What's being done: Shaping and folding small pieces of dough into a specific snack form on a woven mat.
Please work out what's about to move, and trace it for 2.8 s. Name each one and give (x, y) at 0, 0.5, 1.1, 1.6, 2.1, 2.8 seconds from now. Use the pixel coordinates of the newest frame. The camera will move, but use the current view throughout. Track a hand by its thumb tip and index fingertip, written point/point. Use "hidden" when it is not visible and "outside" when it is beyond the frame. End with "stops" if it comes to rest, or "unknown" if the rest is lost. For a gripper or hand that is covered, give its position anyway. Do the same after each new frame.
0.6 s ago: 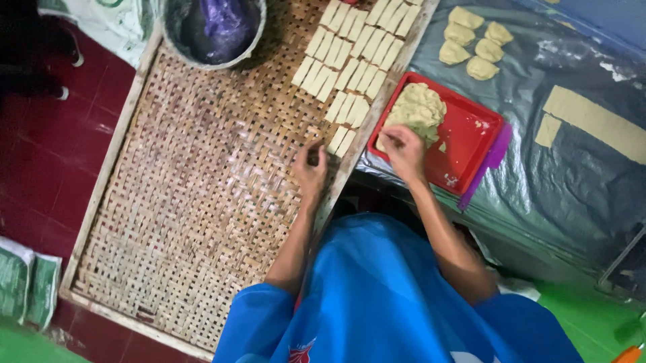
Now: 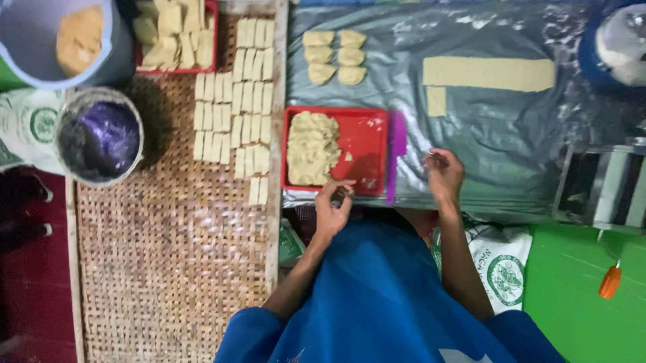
small rectangular dough strip: (432, 101) (432, 101) (433, 84) (417, 88) (367, 155) (265, 205)
small rectangular dough strip: (441, 101) (441, 101) (438, 82) (444, 109) (423, 163) (271, 194)
left hand: (349, 193)/(354, 184) (431, 132)/(431, 120) (443, 82)/(437, 76) (431, 78)/(424, 79) (369, 127)/(374, 128) (263, 209)/(262, 206)
right hand: (427, 156)/(430, 149) (445, 93)/(447, 83) (445, 84)/(448, 81) (449, 108)/(451, 106) (424, 159)/(422, 152) (275, 194)/(268, 189)

